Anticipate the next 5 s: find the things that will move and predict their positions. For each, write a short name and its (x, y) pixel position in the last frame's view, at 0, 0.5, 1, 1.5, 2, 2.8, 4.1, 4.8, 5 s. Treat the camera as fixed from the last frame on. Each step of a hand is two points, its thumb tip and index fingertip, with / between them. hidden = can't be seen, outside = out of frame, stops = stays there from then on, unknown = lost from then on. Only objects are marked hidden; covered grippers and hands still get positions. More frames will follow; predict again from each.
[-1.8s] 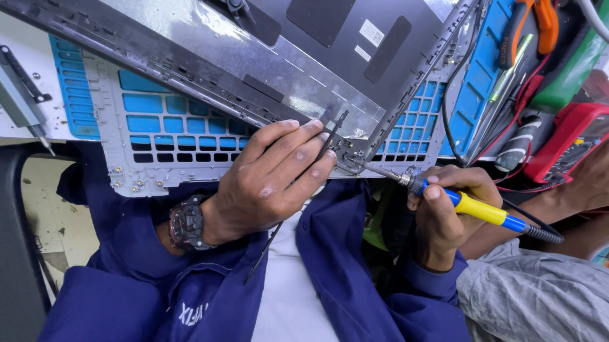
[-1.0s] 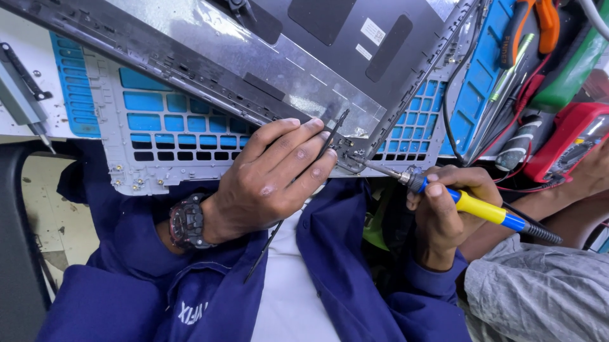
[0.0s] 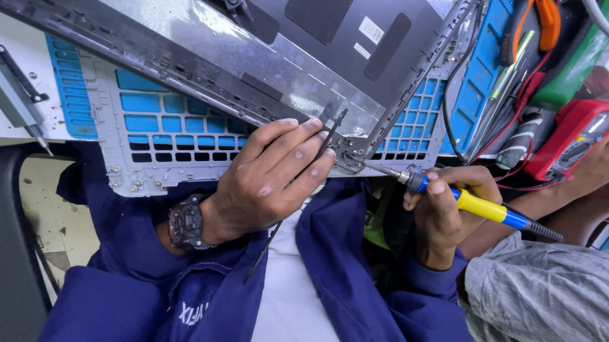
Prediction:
blue and yellow soldering iron: (462, 199) (461, 198) (462, 199) (459, 201) (457, 202) (509, 214) (385, 153) (376, 159) (378, 159)
thin black plastic strip: (293, 198) (293, 198) (293, 197) (293, 197) (293, 196) (272, 203) (268, 200) stops
left hand: (329, 149)/(330, 158) (329, 149)/(330, 157) (329, 148)/(330, 156) (329, 150)/(330, 157) (328, 148)/(329, 156) (303, 148)/(305, 158) (298, 146)/(299, 158) stops
right hand: (433, 179)/(436, 180) (434, 177)/(436, 180) (435, 178)/(437, 179) (428, 181)/(437, 181) (426, 181)/(436, 182) (490, 212)/(488, 189) (331, 155)/(359, 153) (322, 163)/(349, 156) (327, 162)/(350, 157)

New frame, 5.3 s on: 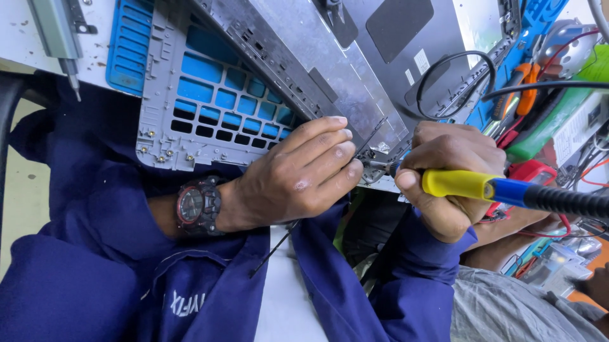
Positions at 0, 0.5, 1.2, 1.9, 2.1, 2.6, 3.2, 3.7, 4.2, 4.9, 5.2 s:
blue and yellow soldering iron: (442, 182) (442, 180) (452, 180) (503, 202) (548, 245) (445, 240) (449, 239) (442, 221) (441, 220) (444, 218) (441, 226)
thin black plastic strip: (315, 200) (316, 201) (317, 199) (318, 201) (321, 201) (332, 204) (336, 201) (337, 200) stops
left hand: (361, 153)/(351, 165) (362, 154)/(351, 166) (362, 155)/(352, 165) (362, 154)/(353, 167) (359, 163)/(359, 171) (372, 172)/(374, 168) (370, 170)/(376, 168) (372, 168)/(379, 166) (374, 172)/(374, 172) stops
right hand: (394, 175)/(406, 173) (395, 172)/(407, 172) (406, 170)/(415, 167) (460, 190)/(465, 182) (525, 224)/(512, 221) (425, 221)/(441, 216) (427, 223)/(436, 219) (422, 207)/(430, 202) (416, 212)/(428, 205) (421, 209)/(430, 200) (420, 208)/(427, 211)

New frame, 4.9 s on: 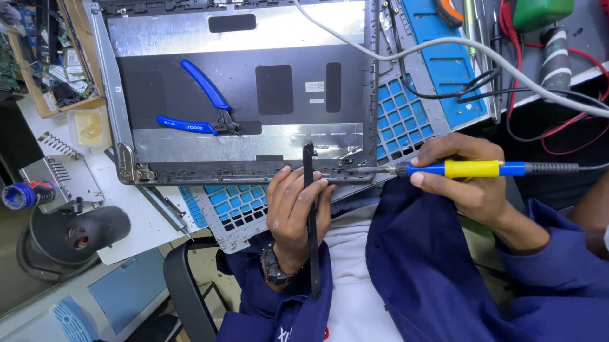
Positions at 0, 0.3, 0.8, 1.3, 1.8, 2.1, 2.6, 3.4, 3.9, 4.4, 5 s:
blue and yellow soldering iron: (448, 169) (441, 180) (441, 180) (440, 182) (441, 179) (441, 182) (444, 183) (438, 185) stops
right hand: (414, 178)/(417, 164) (403, 180)/(414, 177) (403, 179)/(426, 184) (402, 181)/(425, 186) (403, 179)/(426, 184) (402, 182)/(423, 186) (405, 183)/(426, 183) (401, 183)/(419, 186) stops

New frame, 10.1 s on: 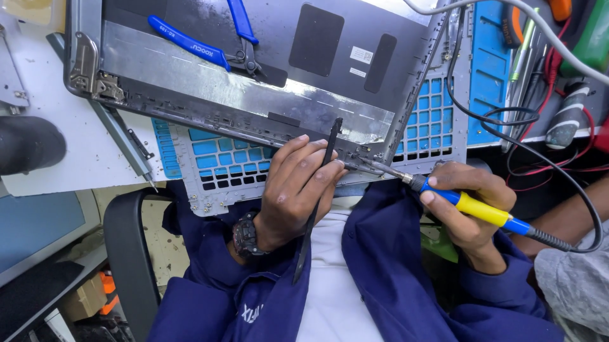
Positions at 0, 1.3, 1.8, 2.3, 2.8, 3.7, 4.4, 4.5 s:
blue and yellow soldering iron: (461, 202) (454, 205) (454, 204) (463, 189) stops
right hand: (424, 191)/(434, 185) (416, 195)/(426, 188) (414, 197)/(423, 190) (423, 186)/(433, 179) (424, 187)/(436, 180) (427, 179)/(439, 175) stops

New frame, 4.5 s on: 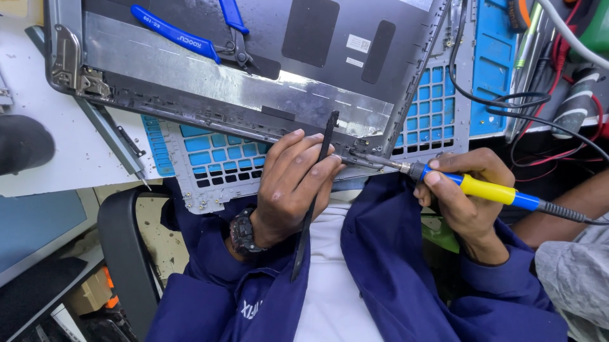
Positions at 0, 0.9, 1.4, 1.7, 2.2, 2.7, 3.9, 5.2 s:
blue and yellow soldering iron: (464, 184) (467, 183) (498, 184) (523, 140) (469, 140) (460, 149) (429, 104) (427, 108)
thin black plastic strip: (312, 196) (314, 194) (313, 196) (309, 197) (304, 198) (303, 199) (297, 200) (297, 202)
left hand: (338, 157)/(337, 160) (339, 157)/(337, 159) (340, 159)/(336, 160) (336, 159)/(332, 161) (324, 154)/(329, 163) (324, 154)/(329, 162) (312, 154)/(319, 166) (311, 155)/(317, 166)
right hand: (429, 171)/(442, 170) (432, 168)/(444, 169) (453, 176)/(471, 164) (484, 142)/(479, 132) (432, 147)/(434, 138) (422, 152)/(426, 144) (396, 123)/(399, 109) (393, 124)/(399, 113)

